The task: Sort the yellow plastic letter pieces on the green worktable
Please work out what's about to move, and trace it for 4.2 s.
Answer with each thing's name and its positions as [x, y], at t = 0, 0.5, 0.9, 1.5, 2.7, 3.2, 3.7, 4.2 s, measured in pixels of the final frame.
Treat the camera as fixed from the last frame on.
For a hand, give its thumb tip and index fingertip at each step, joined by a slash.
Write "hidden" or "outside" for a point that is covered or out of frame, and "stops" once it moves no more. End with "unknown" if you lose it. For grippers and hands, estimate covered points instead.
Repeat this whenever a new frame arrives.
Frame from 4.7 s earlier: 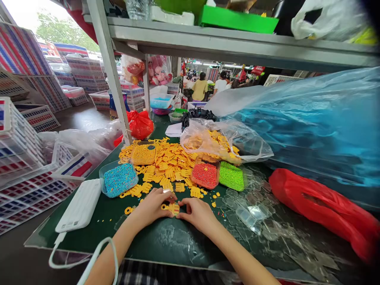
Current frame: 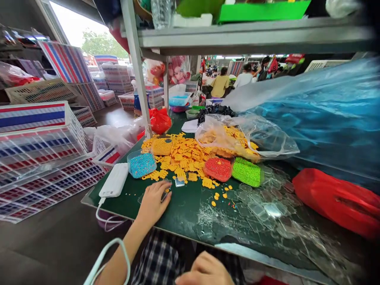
yellow plastic piece with ring: hidden hidden [189, 174] [194, 191] [190, 200] [189, 201] [189, 200] [187, 198]
left hand: [170, 191]/[172, 185] [182, 182]/[180, 175] [187, 177]/[184, 180] [190, 194]/[198, 186] [174, 163]/[169, 157] [175, 162]/[166, 158] [172, 158]/[171, 155] [164, 168]/[169, 161]

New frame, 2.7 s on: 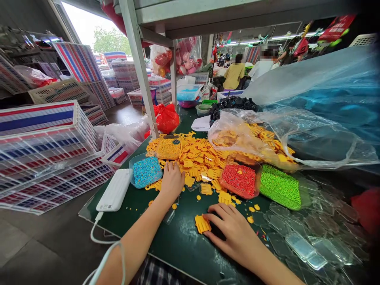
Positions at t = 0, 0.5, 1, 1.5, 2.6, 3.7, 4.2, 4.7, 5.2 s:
yellow plastic piece with ring: [202, 224] [201, 225] [202, 225] [199, 220] [205, 210] stops
left hand: [182, 171]/[176, 163] [184, 168]/[173, 163] [179, 165]/[179, 160] [171, 176]/[176, 166] [200, 195]/[206, 188] [196, 207]/[203, 213] [205, 203]/[209, 203] [148, 155]/[150, 155] [148, 173]/[148, 168]
right hand: [206, 230]/[203, 220] [206, 230]/[202, 221] [206, 230]/[202, 222] [207, 224]/[200, 223] [204, 220]/[205, 208] [207, 215]/[209, 209] [205, 217]/[204, 208] [206, 218]/[200, 213] [205, 219]/[200, 216]

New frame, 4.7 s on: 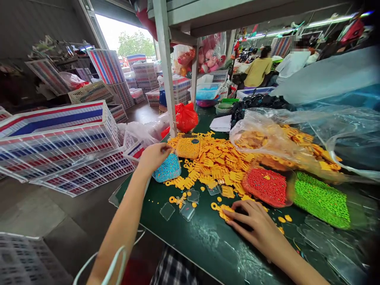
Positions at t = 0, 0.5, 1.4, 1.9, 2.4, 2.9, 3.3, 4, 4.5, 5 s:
left hand: [171, 151]/[172, 151] [168, 169]/[168, 164] [230, 207]/[228, 206] [231, 213]/[231, 212] [175, 157]/[174, 159] [168, 169]/[166, 170] [182, 167]/[179, 169] [229, 212]/[229, 211] [195, 142]/[190, 145] [192, 150]/[187, 148]
right hand: [229, 220]/[221, 214] [228, 221]/[222, 217] [227, 227]/[231, 209] [227, 224]/[229, 213] [228, 222]/[231, 208] [229, 224]/[231, 208] [229, 230]/[231, 210] stops

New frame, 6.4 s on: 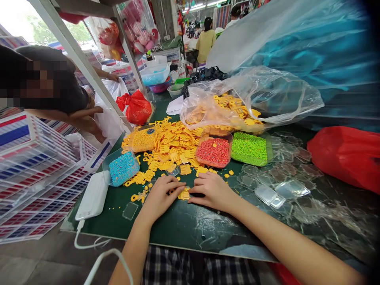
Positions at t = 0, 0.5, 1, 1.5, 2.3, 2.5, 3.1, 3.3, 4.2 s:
left hand: [183, 187]/[187, 185] [186, 189]/[185, 189] [182, 188]/[183, 185] [160, 152]/[162, 153] [217, 150]/[213, 151] [206, 160]/[202, 161] [186, 194]/[187, 192] [186, 195]/[189, 193] [185, 195]/[184, 194]
right hand: [186, 202]/[191, 195] [186, 201]/[193, 195] [185, 203]/[191, 198] [188, 193]/[195, 198] [192, 197]/[199, 197] [195, 198]/[198, 196] [192, 204]/[191, 201] [193, 204]/[191, 202] [194, 203]/[194, 201]

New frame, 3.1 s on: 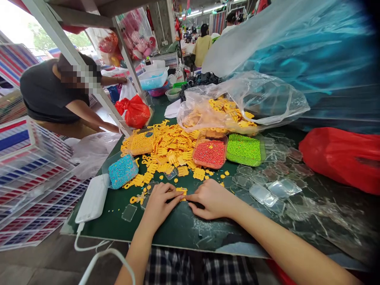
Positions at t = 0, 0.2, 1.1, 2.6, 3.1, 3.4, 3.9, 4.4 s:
left hand: [183, 194]/[185, 193] [183, 196]/[186, 194] [183, 196]/[182, 195] [126, 148]/[124, 151] [123, 169]/[122, 171] [120, 168]/[119, 170] [155, 169]/[156, 171] [185, 197]/[187, 198]
right hand: [190, 205]/[189, 202] [190, 205]/[188, 202] [191, 203]/[192, 202] [194, 198]/[193, 201] [195, 194]/[194, 197] [199, 185]/[199, 188] [241, 149]/[242, 154] [254, 149]/[251, 147]

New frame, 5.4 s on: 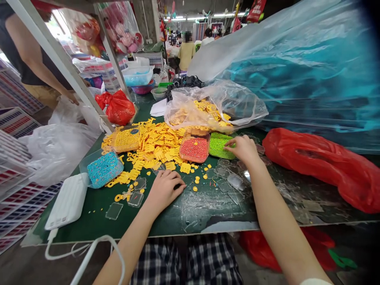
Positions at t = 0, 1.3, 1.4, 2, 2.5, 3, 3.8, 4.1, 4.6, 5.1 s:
left hand: [184, 185]/[183, 186] [181, 182]/[180, 181] [184, 185]/[182, 184] [163, 177]/[163, 178] [173, 188]/[171, 190] [167, 181]/[168, 182] [165, 192]/[165, 192] [172, 216]/[171, 212] [173, 213]/[171, 216] [163, 188]/[162, 191]
right hand: [224, 147]/[226, 146] [222, 152]/[224, 152] [222, 154]/[224, 153] unknown

